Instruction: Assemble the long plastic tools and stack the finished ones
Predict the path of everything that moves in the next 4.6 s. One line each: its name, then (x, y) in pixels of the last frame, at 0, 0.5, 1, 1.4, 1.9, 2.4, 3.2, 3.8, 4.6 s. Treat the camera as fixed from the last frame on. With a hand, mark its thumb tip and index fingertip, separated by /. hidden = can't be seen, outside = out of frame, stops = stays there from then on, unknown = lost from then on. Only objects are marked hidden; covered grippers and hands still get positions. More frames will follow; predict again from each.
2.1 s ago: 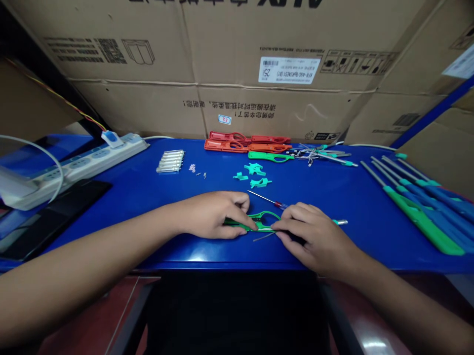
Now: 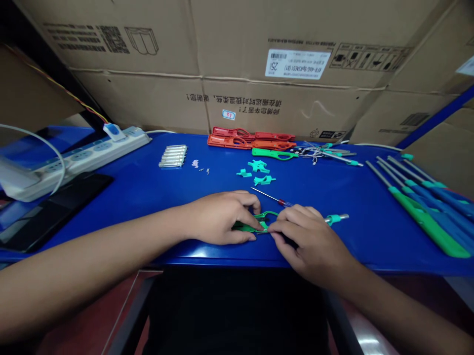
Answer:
green plastic lighter body with metal nozzle and wire: (265, 226) (265, 224) (277, 224) (279, 226) (281, 227) (284, 228) (279, 225) stops
left hand: (254, 240)/(265, 234) (256, 238)/(263, 235) (261, 236)/(264, 233) (260, 237)/(264, 233) (280, 256)/(293, 229) (279, 246)/(292, 228) (281, 233)/(280, 239) (282, 236)/(283, 227) (275, 230)/(280, 230)
right hand: (275, 232)/(269, 235) (272, 232)/(269, 234) (303, 231)/(292, 226) (304, 230)/(290, 221) (302, 227)/(289, 226) (302, 227)/(286, 225) (293, 230)/(278, 228) (295, 228)/(282, 229) (290, 230)/(277, 226)

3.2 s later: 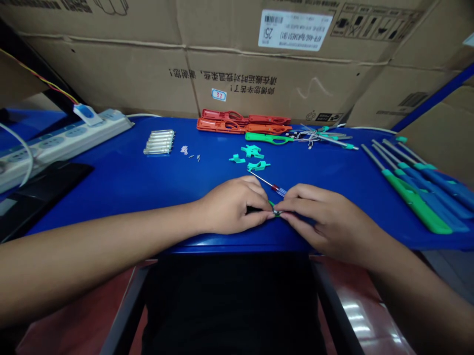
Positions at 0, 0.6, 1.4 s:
left hand: (274, 218)/(274, 224) (275, 221)/(277, 212) (269, 215)/(274, 216)

